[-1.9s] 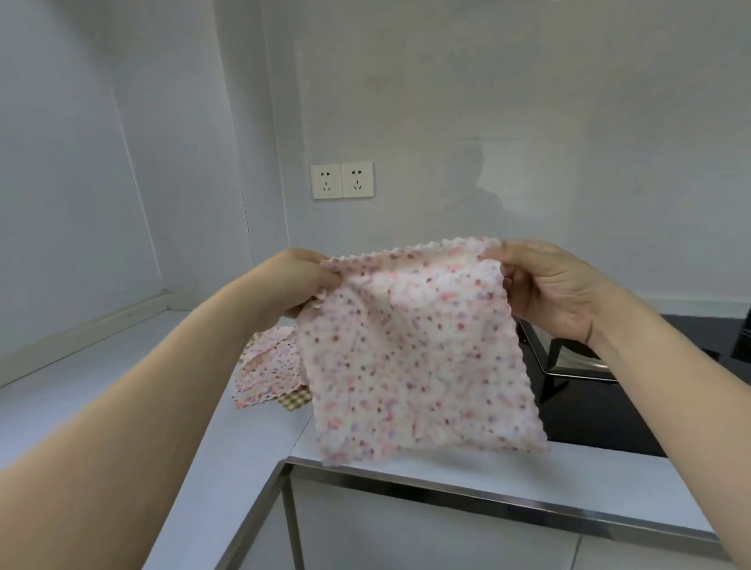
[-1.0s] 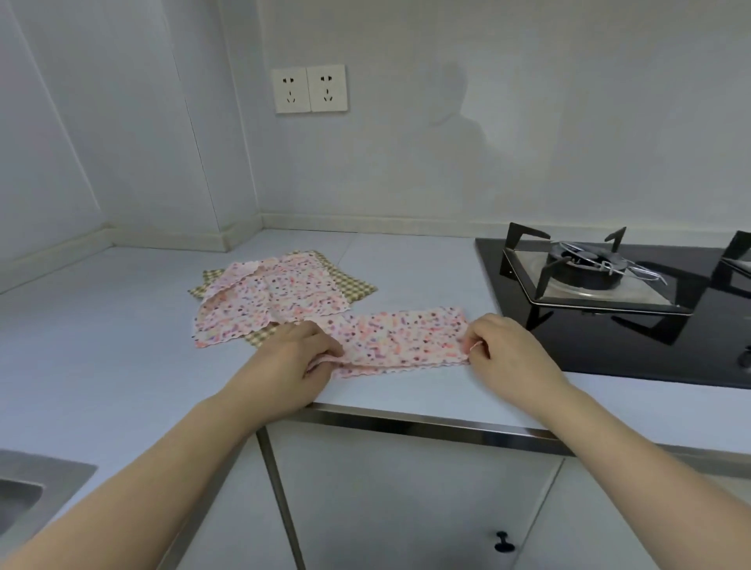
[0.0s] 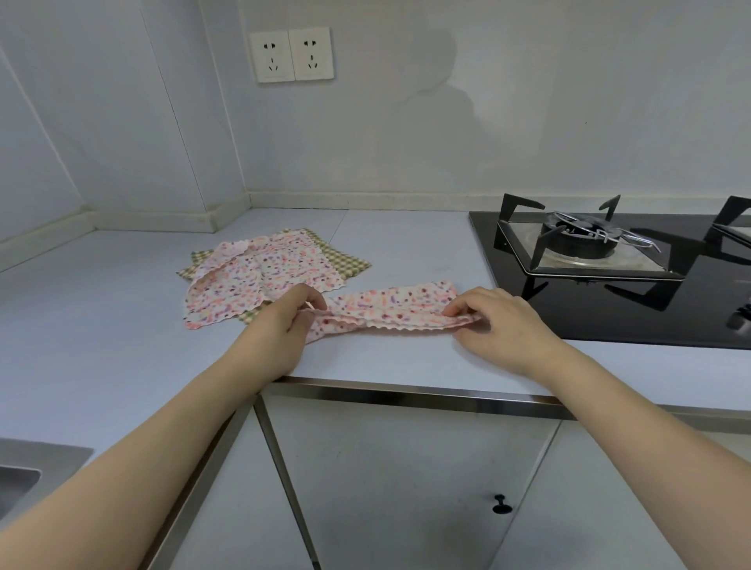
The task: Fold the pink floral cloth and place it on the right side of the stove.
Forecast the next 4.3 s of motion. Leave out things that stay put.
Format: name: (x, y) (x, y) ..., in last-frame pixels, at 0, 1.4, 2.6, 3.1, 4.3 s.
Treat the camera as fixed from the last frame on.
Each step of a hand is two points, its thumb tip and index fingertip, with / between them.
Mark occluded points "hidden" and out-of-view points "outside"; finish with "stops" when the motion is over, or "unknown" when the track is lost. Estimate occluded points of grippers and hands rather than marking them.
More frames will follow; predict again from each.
pink floral cloth: (387, 310) (397, 312) (491, 296) (443, 305) (394, 319)
left hand: (310, 307)/(326, 311) (321, 294)/(313, 300) (443, 317)/(424, 325) (374, 265)/(385, 283) (331, 280)/(333, 289)
right hand: (458, 328)/(441, 314) (477, 286)/(471, 292) (564, 197)/(551, 206) (521, 216)/(522, 232) (459, 266)/(464, 273)

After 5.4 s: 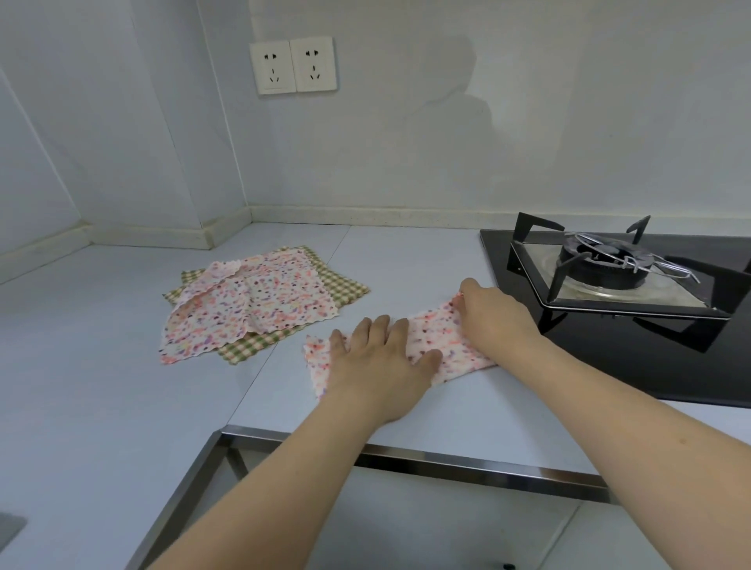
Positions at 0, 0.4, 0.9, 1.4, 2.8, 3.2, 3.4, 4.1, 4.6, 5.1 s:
pink floral cloth: (417, 341) (398, 355) (384, 357) (357, 383) (405, 348) (413, 347) (411, 337) (401, 345) (400, 351) (400, 356)
left hand: (431, 349)/(403, 316) (368, 357)/(352, 322) (324, 390)/(329, 348) (267, 426)/(282, 414) (374, 309)/(364, 306) (438, 370)/(398, 353) (424, 360)/(396, 353) (436, 378)/(381, 337) (422, 378)/(389, 340) (376, 333)/(369, 318)
right hand: (467, 302)/(469, 302) (431, 301)/(443, 279) (413, 332)/(412, 301) (358, 454)/(365, 448) (449, 318)/(458, 330) (446, 325)/(457, 332) (446, 327)/(459, 335) (448, 326)/(463, 330) (451, 325)/(465, 321) (440, 331)/(447, 330)

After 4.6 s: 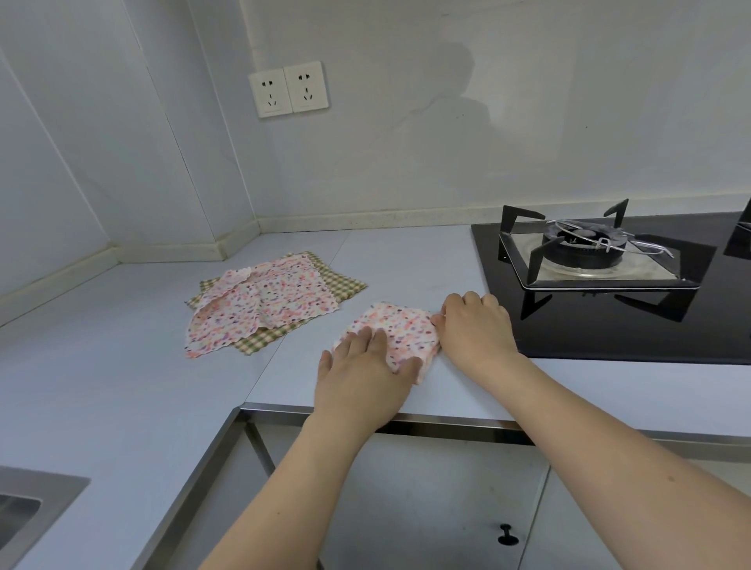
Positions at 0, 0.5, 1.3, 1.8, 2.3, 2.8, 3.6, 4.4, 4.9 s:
pink floral cloth: (393, 335) (394, 340) (410, 314) (422, 321) (409, 282) (492, 122) outside outside outside
left hand: (411, 356)/(383, 326) (369, 319)/(364, 308) (386, 270)/(382, 287) (393, 276)/(386, 297) (369, 244)/(369, 269) (440, 73)/(447, 87) outside outside outside
right hand: (437, 309)/(451, 306) (427, 315)/(434, 314) (434, 296)/(444, 259) (462, 281)/(451, 295) (447, 235)/(442, 257) (537, 57)/(533, 88) outside outside outside

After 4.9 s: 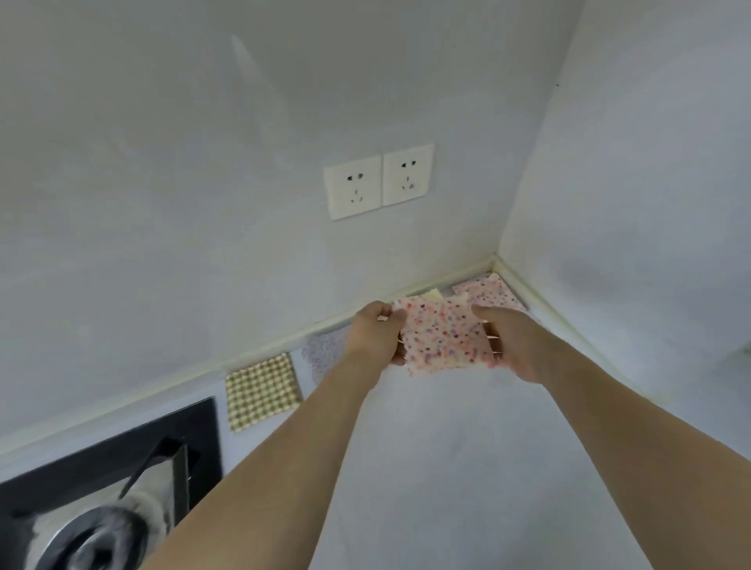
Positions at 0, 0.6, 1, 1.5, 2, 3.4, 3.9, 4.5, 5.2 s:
pink floral cloth: (444, 333) (493, 294) (487, 296) (487, 296) (487, 296) hidden hidden hidden hidden
left hand: (401, 313)/(399, 323) (468, 280)/(471, 282) (462, 278)/(458, 282) (348, 317)/(343, 298) outside/(9, 426) unknown
right hand: (469, 309)/(464, 320) (525, 275)/(523, 270) (510, 292)/(509, 276) (415, 326)/(413, 300) (129, 458)/(144, 402) unknown

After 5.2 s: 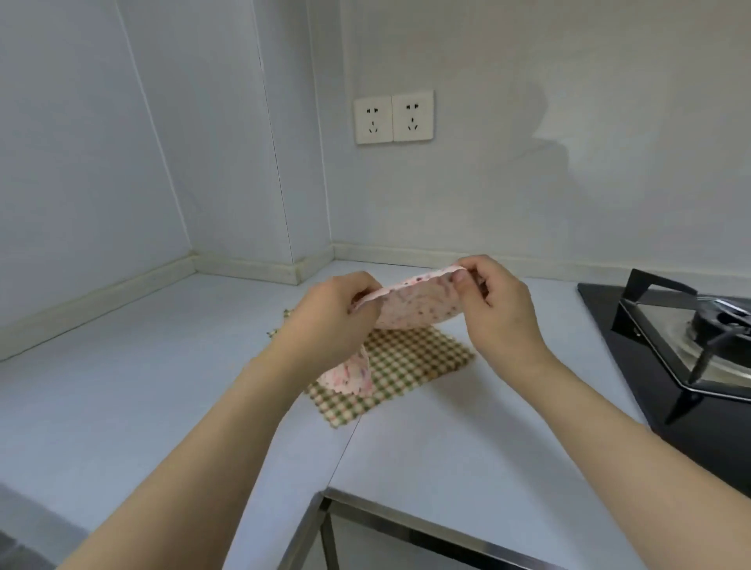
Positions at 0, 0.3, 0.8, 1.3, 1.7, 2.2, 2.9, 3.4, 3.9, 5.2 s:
pink floral cloth: (401, 309) (487, 330) (504, 397) (493, 441) (491, 436) (504, 450) (520, 424) (542, 437) (543, 448) (508, 427)
left hand: (373, 298)/(383, 309) (430, 256)/(440, 276) (428, 290)/(442, 295) (418, 433)/(438, 428) (428, 428)/(421, 437) (446, 447)/(422, 413) (396, 341)/(406, 345) (414, 365)/(407, 373) (427, 381)/(412, 388) (393, 359)/(397, 373)
right hand: (458, 271)/(446, 276) (603, 181)/(598, 194) (608, 278)/(584, 278) (588, 453)/(566, 444) (549, 482)/(540, 436) (593, 419)/(589, 419) (638, 343)/(627, 358) (684, 337)/(690, 345) (682, 339)/(682, 346) (597, 339)/(603, 346)

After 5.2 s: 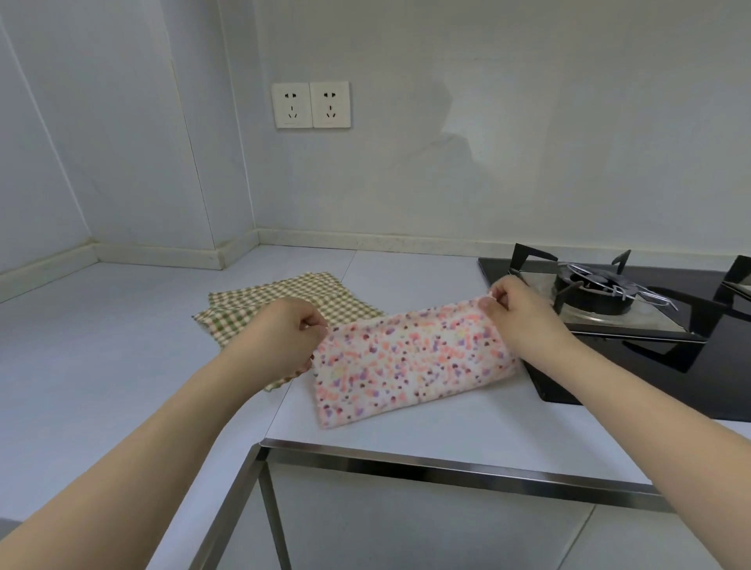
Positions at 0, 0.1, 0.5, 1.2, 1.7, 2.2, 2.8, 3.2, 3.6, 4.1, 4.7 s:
pink floral cloth: (412, 361) (408, 357) (425, 358) (408, 366) (403, 361) (417, 386) (429, 374) (434, 374) (453, 368) (438, 361) (438, 374)
left hand: (320, 323)/(324, 335) (318, 327)/(324, 339) (409, 357)/(417, 346) (388, 366)/(385, 335) (320, 387)/(352, 365) (291, 427)/(338, 380) (400, 337)/(393, 345) (414, 330)/(407, 331) (478, 380)/(450, 370) (451, 412)/(434, 378) (456, 410)/(434, 375)
right hand: (483, 294)/(488, 299) (468, 297)/(473, 303) (461, 311)/(466, 314) (432, 352)/(435, 326) (388, 399)/(382, 381) (364, 473)/(385, 456) (482, 345)/(479, 359) (480, 346)/(482, 357) (481, 350)/(481, 357) (483, 352)/(484, 355) (474, 358)/(482, 358)

